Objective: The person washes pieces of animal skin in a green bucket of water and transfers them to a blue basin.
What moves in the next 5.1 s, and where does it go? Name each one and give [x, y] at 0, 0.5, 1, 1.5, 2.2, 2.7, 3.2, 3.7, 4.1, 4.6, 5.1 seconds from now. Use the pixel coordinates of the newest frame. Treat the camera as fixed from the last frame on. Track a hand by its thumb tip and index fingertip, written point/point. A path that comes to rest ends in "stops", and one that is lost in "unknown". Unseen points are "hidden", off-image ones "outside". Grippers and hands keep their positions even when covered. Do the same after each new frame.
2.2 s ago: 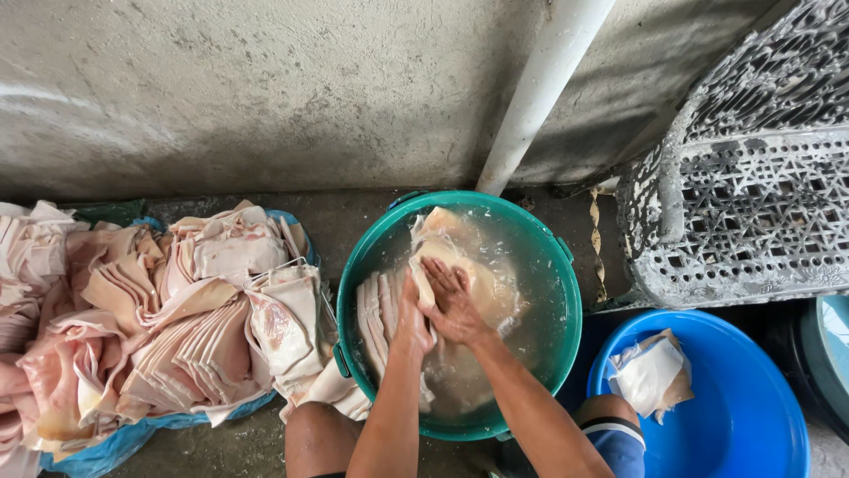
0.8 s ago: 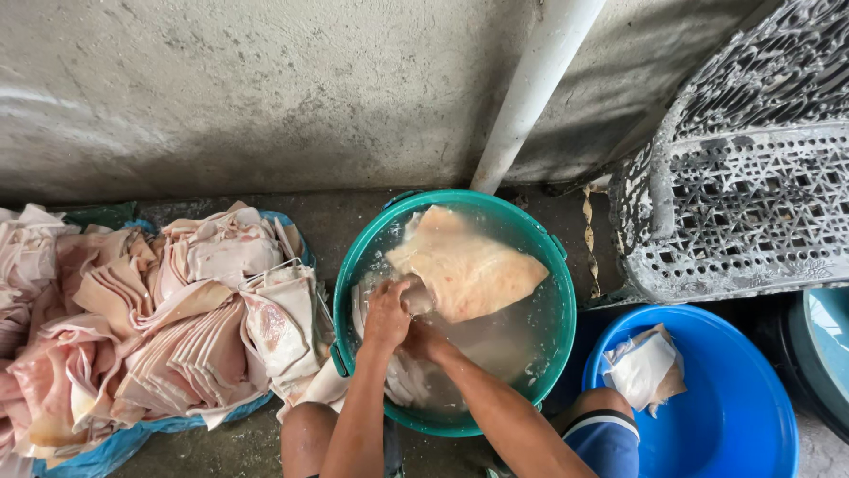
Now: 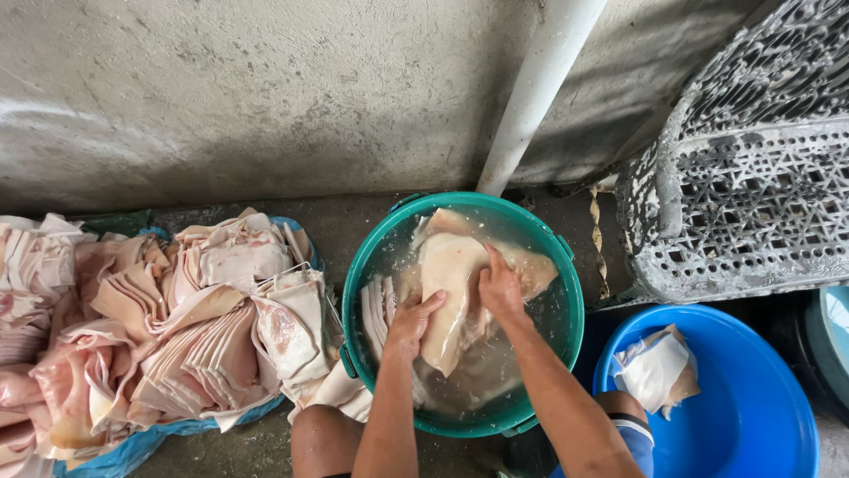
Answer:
stack of pale skin sheets: [528, 272] [528, 272] [528, 272] [528, 272] [528, 272] [528, 272] [528, 272] [528, 272] [528, 272] [496, 301] [505, 269]
cream and white skin sheet: [451, 295] [450, 300] [446, 297] [455, 292] [433, 308] [437, 321] [447, 283] [444, 282] [451, 274] [452, 269] hidden
left hand: [444, 295]/[438, 294] [431, 310]/[413, 279] [414, 301]/[403, 267] [457, 287]/[450, 265] [396, 286]/[420, 284] [404, 298]/[411, 289] [434, 282]/[457, 269] [424, 309]/[407, 308] [424, 320]/[412, 308] [445, 262]/[425, 224] [452, 233]/[445, 206]
right hand: [488, 269]/[489, 245] [433, 285]/[431, 260] [458, 266]/[475, 261] [471, 290]/[472, 285] [419, 324]/[414, 294] [424, 299]/[423, 269] [468, 286]/[471, 268] [469, 287]/[501, 260] [425, 311]/[413, 287] [477, 262]/[476, 261] [530, 264]/[516, 248]

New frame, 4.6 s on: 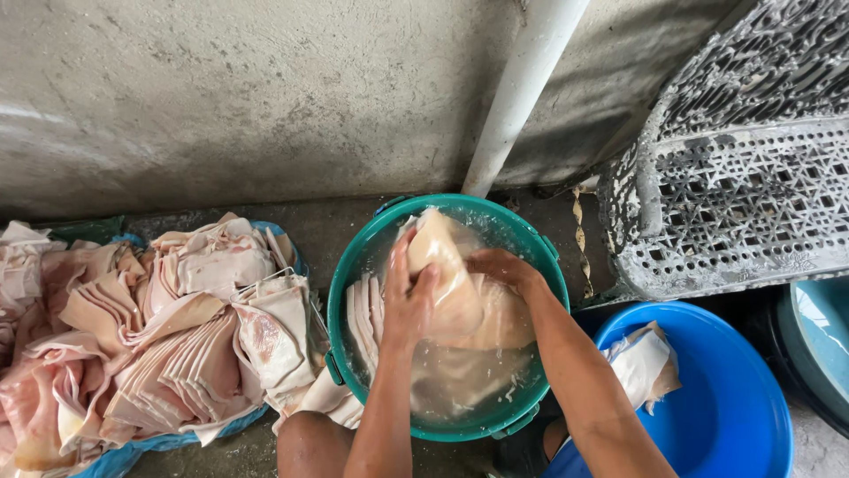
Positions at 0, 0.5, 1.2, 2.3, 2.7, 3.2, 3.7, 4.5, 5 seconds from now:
stack of pale skin sheets: [484, 303] [492, 270] [484, 289] [484, 289] [484, 289] [484, 289] [484, 289] [490, 288] [481, 302]
red-marked skin piece: hidden hidden [385, 328] [424, 322] [441, 277] [429, 284] [435, 294] [460, 290] hidden
left hand: [433, 265]/[413, 228] [440, 237]/[432, 210] [369, 276]/[369, 256] [382, 302]/[362, 291] [434, 295]/[434, 290] [432, 309]/[434, 299] [430, 313]/[435, 295] [435, 302]/[399, 272] [428, 303]/[401, 309]
right hand: [465, 266]/[464, 264] [517, 267]/[503, 251] [399, 324]/[396, 320] [417, 310]/[408, 302] [469, 285]/[468, 277] [422, 303]/[415, 281] [422, 283]/[447, 251] [504, 299]/[545, 273] [472, 292]/[475, 280]

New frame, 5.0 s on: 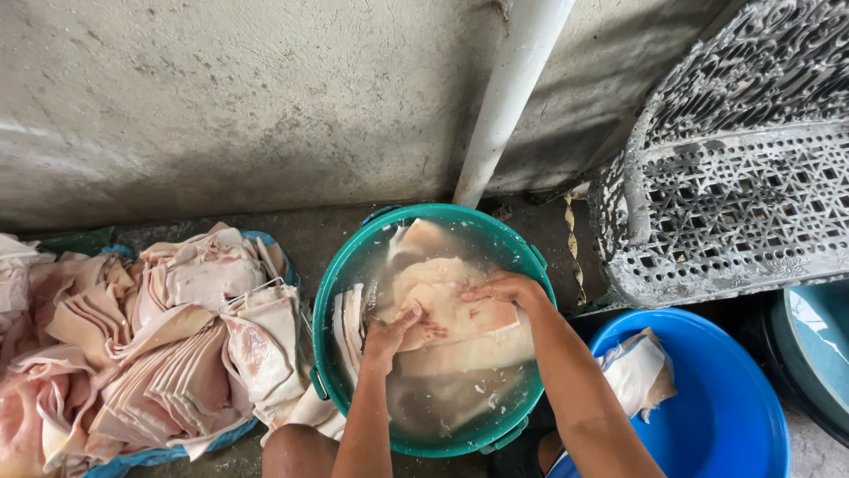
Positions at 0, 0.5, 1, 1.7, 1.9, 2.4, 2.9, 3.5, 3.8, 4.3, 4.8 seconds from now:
stack of pale skin sheets: [458, 319] [464, 325] [506, 336] [465, 357] [459, 338] [454, 294] [453, 290] [449, 288] [450, 288] [455, 289] [459, 292]
left hand: [421, 311]/[395, 316] [421, 332]/[424, 330] [423, 293]/[417, 269] [426, 292]/[422, 258] [422, 292]/[418, 262] [411, 294]/[409, 269] [412, 291]/[409, 268] [409, 289]/[405, 265] [409, 292]/[406, 269] [407, 296]/[409, 276] [413, 298]/[413, 278]
right hand: [465, 299]/[469, 286] [481, 307]/[487, 274] [513, 288]/[508, 243] [497, 340]/[484, 299] [496, 332]/[487, 291] [503, 285]/[504, 242] [504, 288]/[507, 247] [503, 286]/[505, 248] [504, 289]/[505, 251] [510, 293]/[518, 258] [505, 305]/[513, 273]

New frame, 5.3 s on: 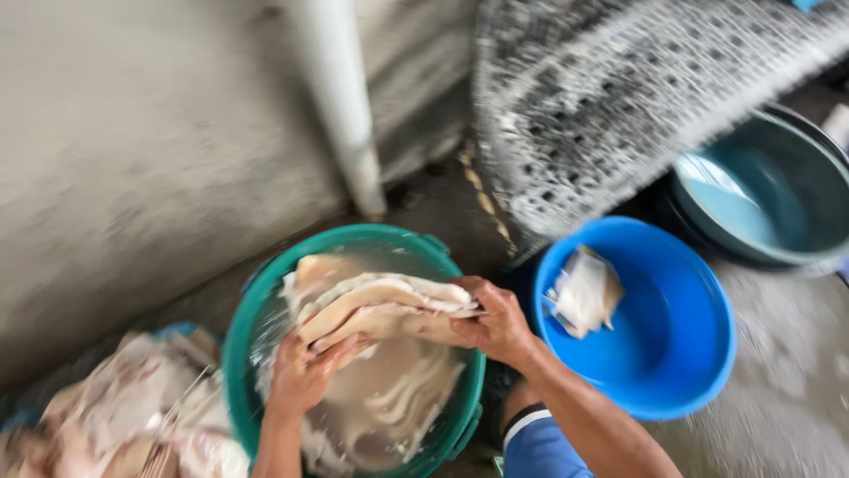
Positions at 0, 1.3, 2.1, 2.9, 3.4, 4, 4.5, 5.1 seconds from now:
stack of pale skin sheets: [387, 312] [625, 290] [613, 291] [622, 310] stops
left hand: [353, 339]/[351, 318] [607, 275]/[610, 267] [580, 296]/[599, 283] [510, 266]/[518, 236] [318, 355]/[304, 330] [327, 365]/[319, 339] [320, 344]/[325, 342] [363, 361]/[349, 356]
right hand: [449, 321]/[453, 294] [647, 307]/[655, 302] [608, 310]/[625, 302] [528, 274]/[530, 245] [365, 341]/[358, 313] [356, 334]/[351, 319] [367, 319]/[372, 317] [359, 297]/[363, 279]

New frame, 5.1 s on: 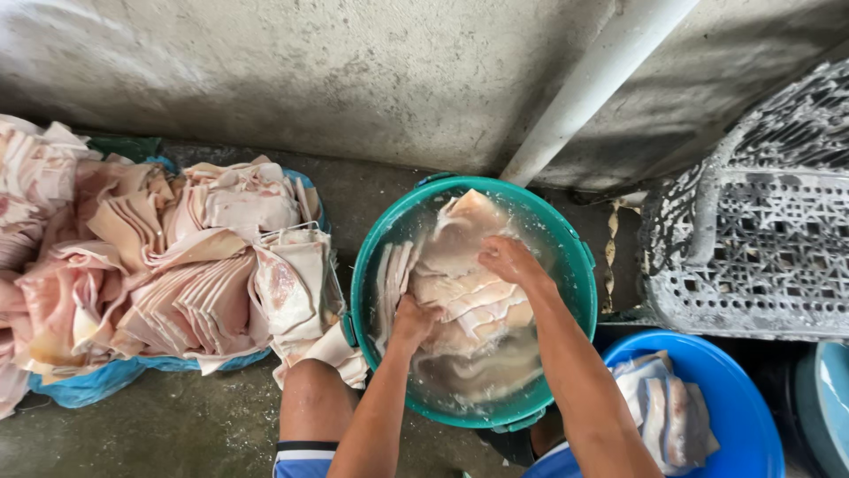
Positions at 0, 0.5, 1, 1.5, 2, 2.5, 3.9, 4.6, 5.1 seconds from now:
pinkish skin piece: hidden hidden [485, 262] [478, 273] [454, 268] [454, 266] [450, 291] [464, 279] [464, 299]
left hand: [443, 310]/[429, 298] [453, 324]/[438, 305] [457, 300]/[428, 319] [451, 259]/[426, 248] [445, 268]/[433, 256] [451, 285]/[436, 275] [459, 319]/[458, 321] [427, 284]/[446, 281] [437, 281]/[444, 291]
right hand: [477, 255]/[484, 243] [496, 254]/[501, 246] [502, 259]/[506, 241] [522, 274]/[514, 255] [467, 289]/[468, 259] [468, 273]/[470, 252] [432, 259]/[458, 238] [483, 255]/[484, 235] [453, 293]/[464, 265]

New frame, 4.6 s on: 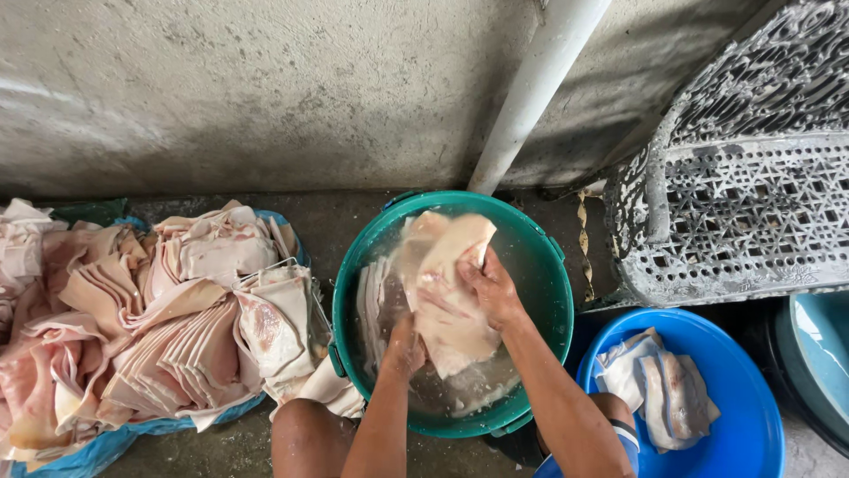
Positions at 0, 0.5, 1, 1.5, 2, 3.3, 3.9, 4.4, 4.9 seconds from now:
pinkish skin piece: [451, 295] [457, 313] [445, 321] [450, 301] [447, 319] [477, 306] [477, 295] stops
tan square skin piece: hidden hidden hidden hidden hidden hidden [384, 311] [389, 302] [424, 299]
left hand: [415, 304]/[434, 299] [425, 300]/[434, 308] [447, 330]/[450, 314] [450, 307]/[426, 295] [411, 296]/[432, 293] [464, 323]/[439, 306] [452, 330]/[433, 306] [456, 329]/[439, 298] [410, 311]/[416, 298]
right hand: [463, 269]/[462, 249] [442, 310]/[449, 281] [439, 309]/[446, 278] [458, 302]/[459, 284] [433, 322]/[430, 291] [465, 286]/[470, 285] [367, 325]/[368, 310] [363, 331]/[379, 302] [436, 295]/[429, 287]

